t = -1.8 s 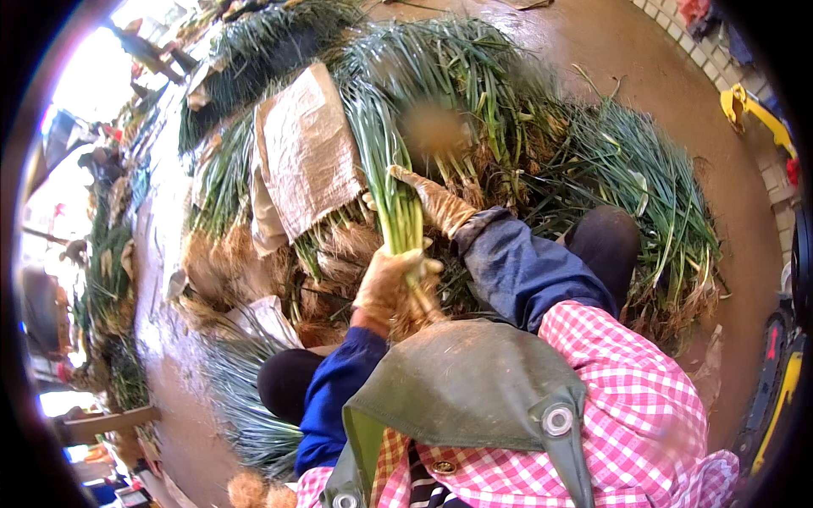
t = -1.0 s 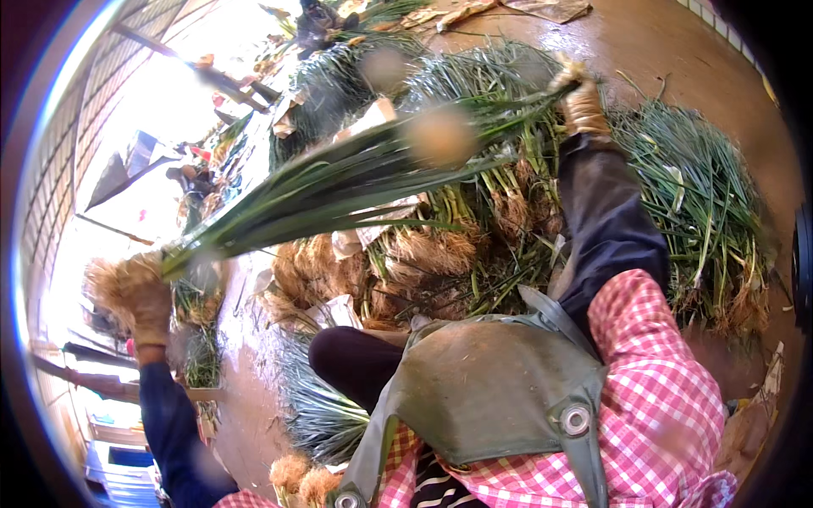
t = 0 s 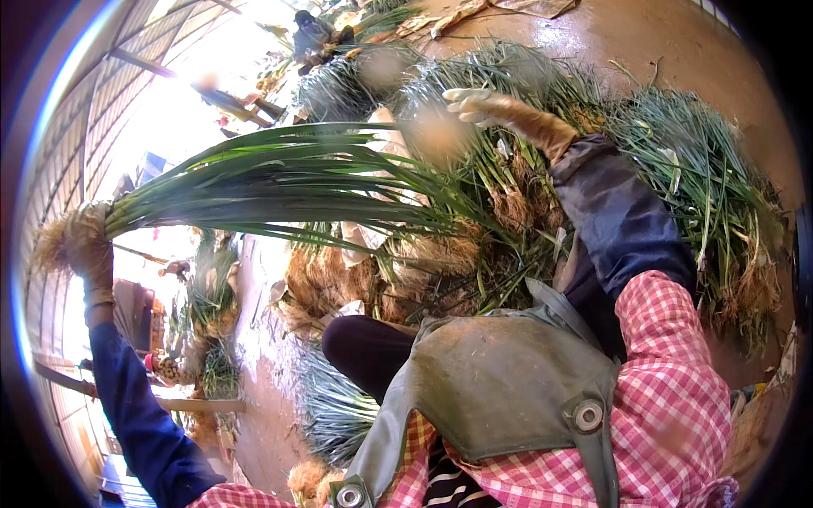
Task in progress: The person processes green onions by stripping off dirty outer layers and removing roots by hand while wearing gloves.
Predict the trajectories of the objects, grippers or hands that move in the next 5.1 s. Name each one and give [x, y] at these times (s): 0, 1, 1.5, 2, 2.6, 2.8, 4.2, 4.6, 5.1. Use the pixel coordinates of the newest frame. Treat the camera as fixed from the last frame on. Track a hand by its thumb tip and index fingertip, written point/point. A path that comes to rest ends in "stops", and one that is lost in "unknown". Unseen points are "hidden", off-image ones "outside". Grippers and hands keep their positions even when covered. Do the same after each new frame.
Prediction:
bunch of green onions: [254, 184] [252, 190] [343, 194] [368, 197] [364, 221] [348, 200] [446, 158] [415, 164] [413, 162]
left hand: [97, 218]/[100, 198] [109, 192]/[111, 172] [226, 130]/[242, 120] [257, 135]/[290, 105] [264, 149]/[301, 116] [271, 158]/[306, 124] [339, 78]/[339, 75] [336, 42]/[341, 39] [256, 66]/[260, 71]
right hand: [475, 94]/[457, 86] [570, 137]/[573, 128] [323, 123]/[314, 101] [320, 143]/[322, 138] [300, 179]/[311, 166] [360, 286]/[340, 288] [412, 103]/[395, 94] [367, 145]/[351, 130] [356, 155]/[348, 142]

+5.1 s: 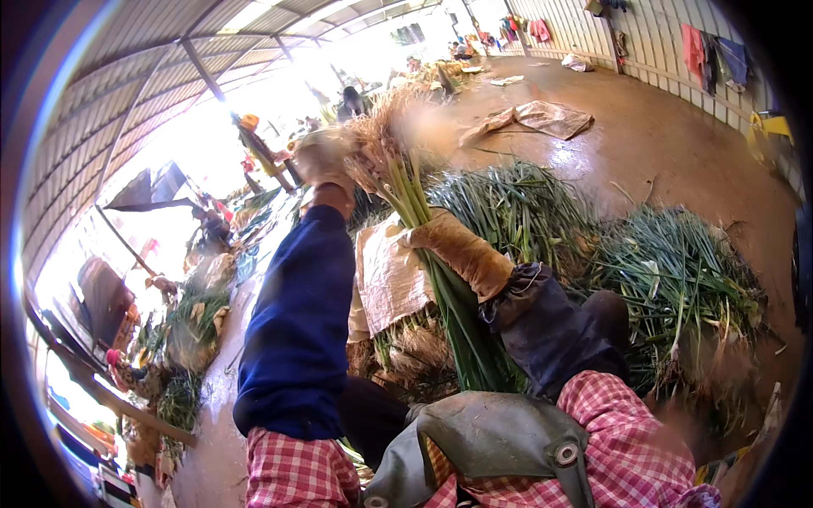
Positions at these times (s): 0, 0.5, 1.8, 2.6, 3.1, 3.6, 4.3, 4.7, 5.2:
bunch of green onions: [438, 260] [441, 250] [474, 263] [407, 301] [401, 300] [410, 292] [412, 279] [368, 344] [346, 438]
left hand: [329, 140]/[330, 145] [418, 165]/[400, 166] [405, 308]/[405, 289] [305, 255]/[290, 244] [316, 269]/[313, 256] [299, 247]/[299, 241] [346, 313]/[353, 292] [287, 327]/[281, 306] [169, 420]/[160, 417]
right hand: [404, 244]/[399, 232] [421, 214]/[429, 212] [454, 248]/[438, 243] [383, 298]/[372, 290] [389, 329]/[361, 292] [387, 300]/[378, 293] [374, 266]/[380, 261] [348, 333]/[350, 346] [433, 309]/[433, 314]

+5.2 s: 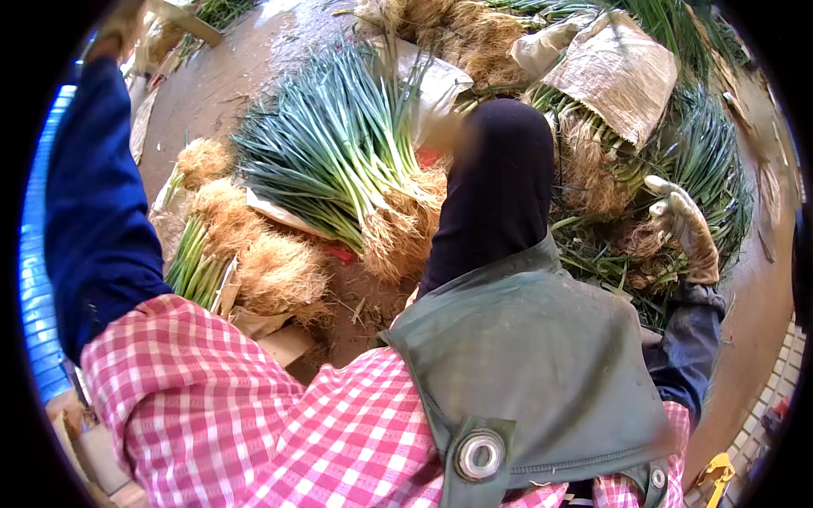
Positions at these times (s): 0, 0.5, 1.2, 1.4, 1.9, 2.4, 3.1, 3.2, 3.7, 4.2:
bunch of green onions: [426, 147] [351, 155] [363, 144] [371, 123] hidden hidden hidden hidden hidden hidden
beige woven sack: [612, 76] [612, 76] [612, 76] [612, 76] [698, 160] [684, 139] [773, 163] hidden [757, 150] [786, 273]
large bundle of green onions: [587, 133] [587, 133] [587, 133] [587, 133] [587, 133] [610, 89] [735, 134] [751, 164] [697, 176] [702, 184]
left hand: [184, 6]/[173, 3] [374, 185]/[347, 191] [361, 143]/[358, 149] [357, 104]/[359, 106] [538, 79]/[533, 70] [537, 56]/[529, 58] [690, 61]/[692, 57] [720, 91]/[722, 89] [663, 148]/[667, 157] [641, 158]/[640, 158]
right hand: [677, 194]/[656, 181] [655, 234]/[642, 234] [632, 212]/[624, 218] [628, 142]/[645, 122] [682, 185]/[675, 176] [678, 152]/[670, 141] unknown

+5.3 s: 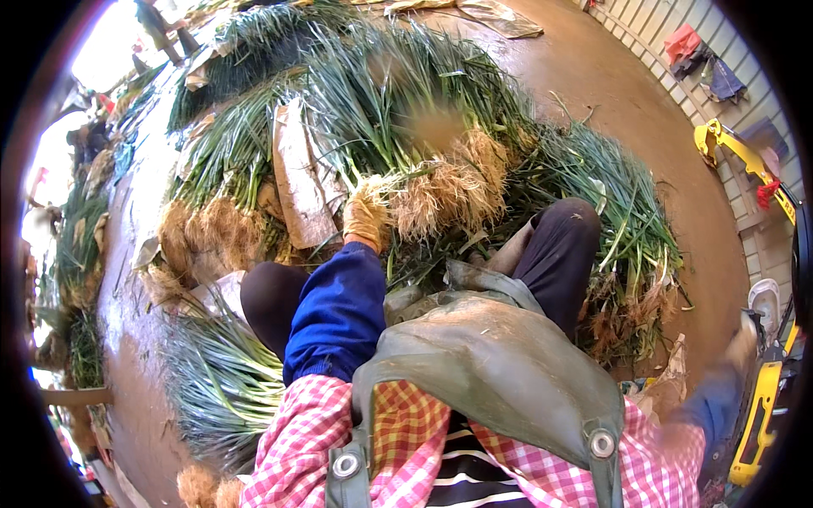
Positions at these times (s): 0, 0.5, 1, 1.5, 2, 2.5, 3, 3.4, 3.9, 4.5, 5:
bunch of green onions: [346, 165] [365, 193] [352, 204] [370, 193] [354, 210] [359, 200] [352, 196] [340, 199] [337, 205] [341, 192] [339, 189]
left hand: [348, 188]/[358, 185] [389, 223]/[400, 222] [383, 219]/[394, 218] [394, 210]/[404, 203] [388, 221]/[386, 223] [389, 213]/[390, 213] [376, 220]/[369, 212] [370, 208]/[374, 200] [364, 216]/[372, 216] [370, 213]/[382, 205] [369, 200]/[380, 191]
right hand: [737, 300]/[731, 298] [396, 138]/[403, 143] [419, 70]/[416, 76] [573, 128]/[571, 129] [361, 188]/[374, 187] [394, 150]/[383, 156] [330, 190]/[337, 194] [363, 174]/[361, 187] [503, 147]/[500, 159] [394, 190]/[411, 174] [424, 164]/[427, 159]

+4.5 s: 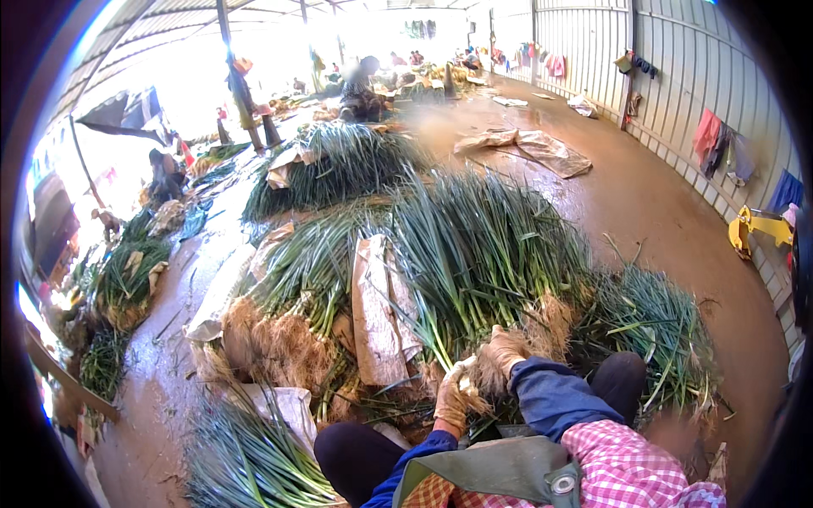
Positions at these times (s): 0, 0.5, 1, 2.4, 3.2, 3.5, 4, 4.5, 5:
bunch of green onions: [438, 343] [438, 341] [458, 342] [443, 346] [439, 343] [443, 345] [445, 349] [437, 350] [444, 352]
left hand: [462, 366]/[474, 359] [465, 356]/[475, 348] [477, 357]/[488, 356] [466, 353]/[474, 353] [462, 357]/[470, 359] [460, 356]/[472, 354] [471, 364]/[476, 365] [457, 363]/[466, 364] [454, 363]/[464, 366]
right hand: [483, 345]/[499, 330] [515, 326]/[518, 321] [483, 345]/[485, 341] [465, 333]/[470, 335] [464, 348]/[461, 351] [526, 313]/[523, 313] [459, 329]/[473, 320] [459, 364]/[456, 358] [492, 367]/[490, 368]

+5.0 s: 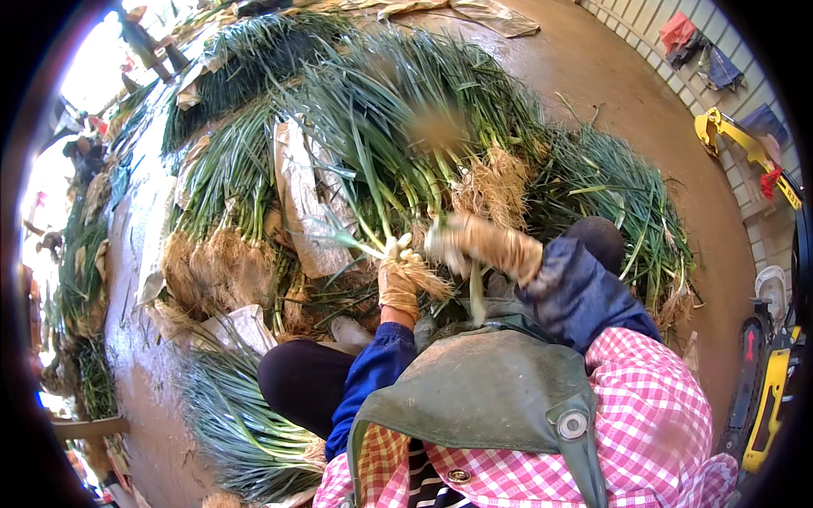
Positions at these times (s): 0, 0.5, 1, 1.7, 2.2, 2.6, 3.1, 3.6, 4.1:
left hand: [392, 239]/[404, 240] [402, 237]/[409, 227] [407, 236]/[412, 231] [395, 239]/[406, 233] [417, 238]/[418, 235] [418, 241]/[411, 235] [427, 239]/[423, 223] [414, 241]/[418, 234] [418, 239]/[422, 231]
right hand: [432, 241]/[431, 241] [408, 156]/[416, 153] [398, 211]/[401, 210] [590, 120]/[575, 138] [547, 171]/[556, 165] [383, 193]/[398, 182] [440, 220]/[439, 230] [418, 249]/[429, 267] [443, 181]/[455, 172]

